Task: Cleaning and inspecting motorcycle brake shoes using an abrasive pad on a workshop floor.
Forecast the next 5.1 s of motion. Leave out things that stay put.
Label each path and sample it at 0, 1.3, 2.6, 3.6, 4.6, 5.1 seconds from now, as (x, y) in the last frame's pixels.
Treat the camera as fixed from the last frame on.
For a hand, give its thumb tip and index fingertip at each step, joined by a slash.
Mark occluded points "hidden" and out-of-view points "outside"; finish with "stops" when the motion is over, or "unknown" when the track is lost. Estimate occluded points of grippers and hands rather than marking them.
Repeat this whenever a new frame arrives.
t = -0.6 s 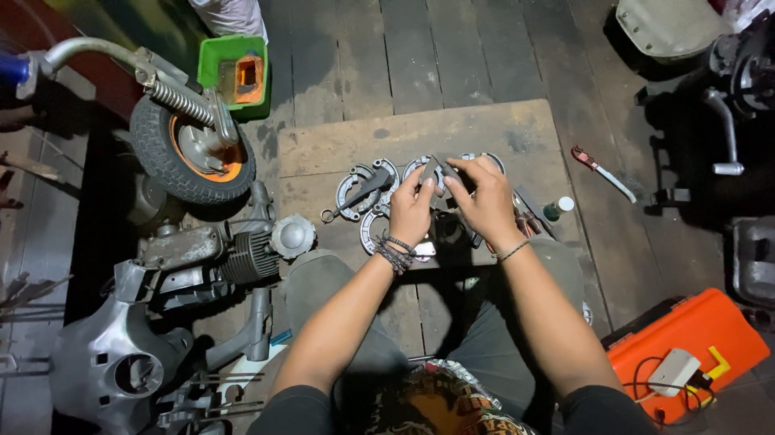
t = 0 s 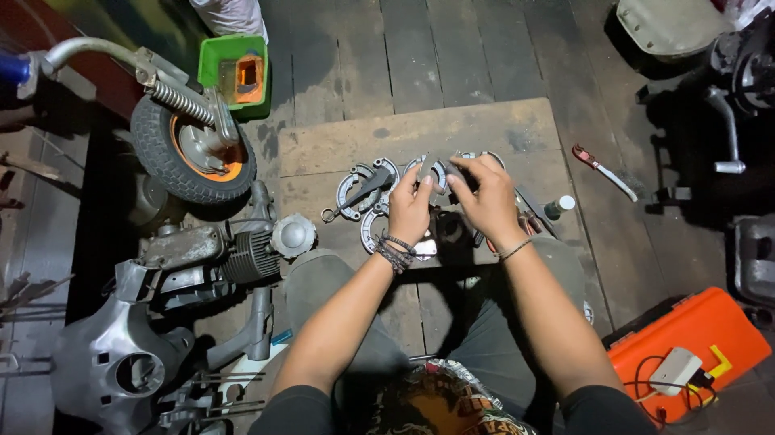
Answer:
small grey abrasive pad: (453, 172) (454, 171) (442, 182) (453, 174) (442, 183) (451, 174)
left hand: (427, 178)/(429, 162) (429, 184)/(435, 164) (416, 175)/(425, 178) stops
right hand: (450, 179)/(452, 160) (452, 179)/(452, 162) (441, 193)/(438, 175) (453, 183)/(451, 166) (443, 193)/(440, 177) (451, 183)/(451, 168)

